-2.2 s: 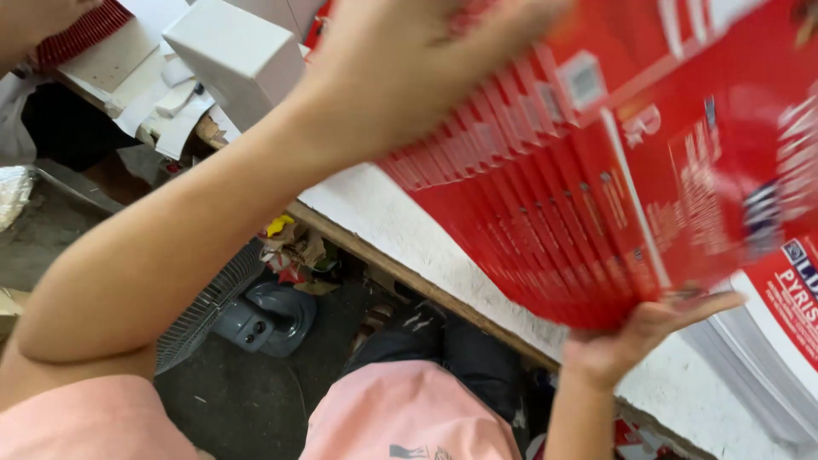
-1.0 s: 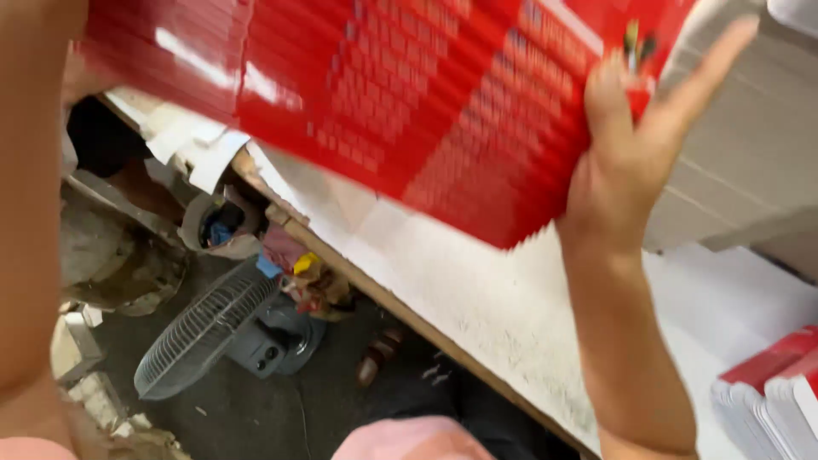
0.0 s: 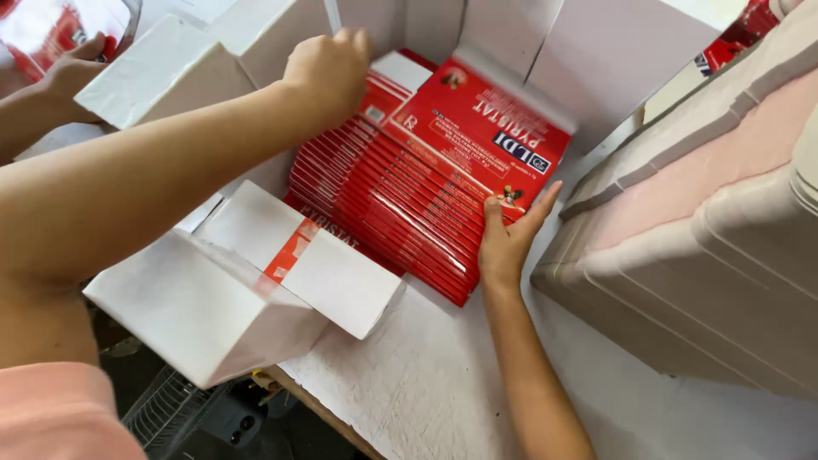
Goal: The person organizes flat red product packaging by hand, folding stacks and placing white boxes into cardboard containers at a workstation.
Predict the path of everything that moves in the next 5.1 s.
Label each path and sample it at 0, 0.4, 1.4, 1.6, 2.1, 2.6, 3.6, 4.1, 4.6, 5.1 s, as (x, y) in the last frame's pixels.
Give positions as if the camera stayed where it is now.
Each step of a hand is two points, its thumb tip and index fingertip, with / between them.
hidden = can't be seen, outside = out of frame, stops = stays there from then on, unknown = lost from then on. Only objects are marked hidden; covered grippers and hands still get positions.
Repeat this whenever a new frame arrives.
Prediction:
stack of flat red cartons: (428, 172) (440, 172) (414, 180) (402, 181) (409, 178) (400, 170) (439, 171) stops
plain white box: (198, 313) (198, 313) (198, 313) (198, 313) (198, 313) (198, 313) (170, 304) (371, 87) (356, 117) (332, 133)
left hand: (377, 99)/(358, 63) (402, 176)/(408, 132) (435, 154)/(427, 126) (466, 182)/(442, 152) (469, 195)/(444, 162) (465, 195)/(439, 163) (455, 198)/(430, 167) (453, 189)/(440, 175) (473, 211)/(449, 170) (466, 189)/(443, 162)
right hand: (494, 196)/(561, 182) (491, 197)/(565, 192) (454, 201)/(492, 159) (452, 206)/(494, 167) (534, 357)/(588, 307) (268, 383)/(243, 270) (212, 317)/(296, 225) (454, 7)/outside (401, 64)/(403, 71) (275, 254)/(298, 176)

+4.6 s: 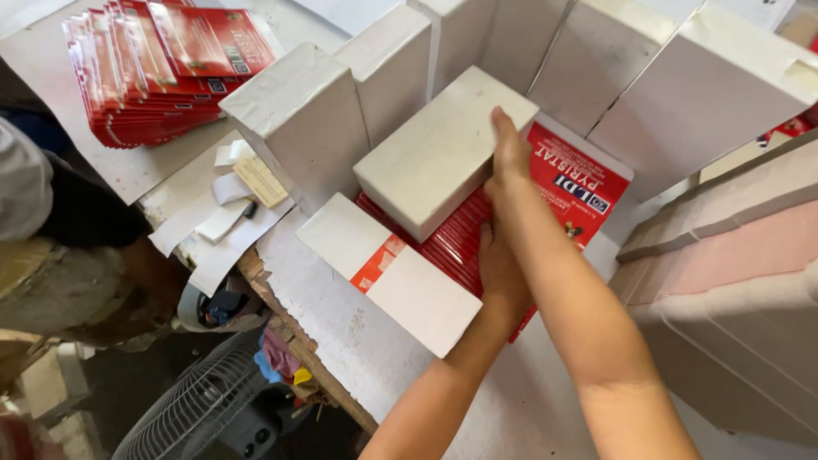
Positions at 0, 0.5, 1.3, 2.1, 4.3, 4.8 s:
plain white box: (441, 151) (457, 165) stops
white box with red tape: (387, 272) (387, 272) (557, 208) (546, 211) stops
left hand: (552, 250)/(530, 209) (551, 229)/(530, 201) (488, 266)/(468, 234) (486, 264)/(446, 241) (363, 278)/(340, 254) (367, 271)/(351, 249)
right hand: (496, 108)/(488, 113) (382, 276)/(414, 203) (617, 226)/(592, 185) (597, 222)/(591, 222) unknown

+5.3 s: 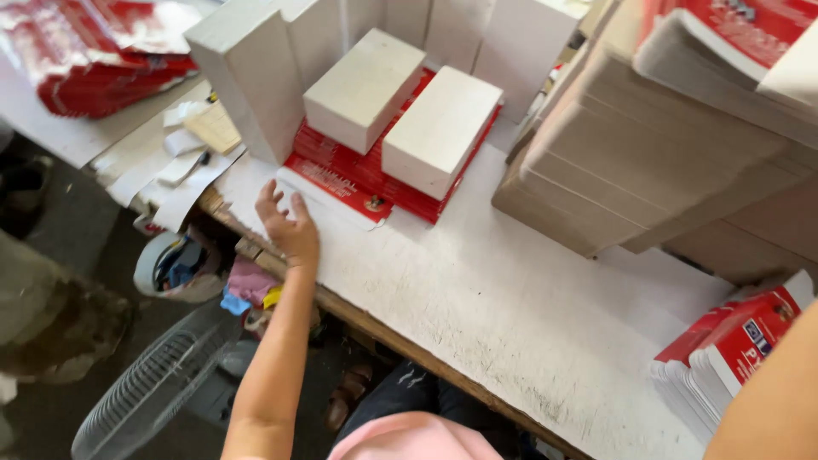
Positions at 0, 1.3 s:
left hand: (297, 197)/(274, 183) (202, 149)/(146, 144)
right hand: (793, 279)/outside (437, 268)/(434, 252)

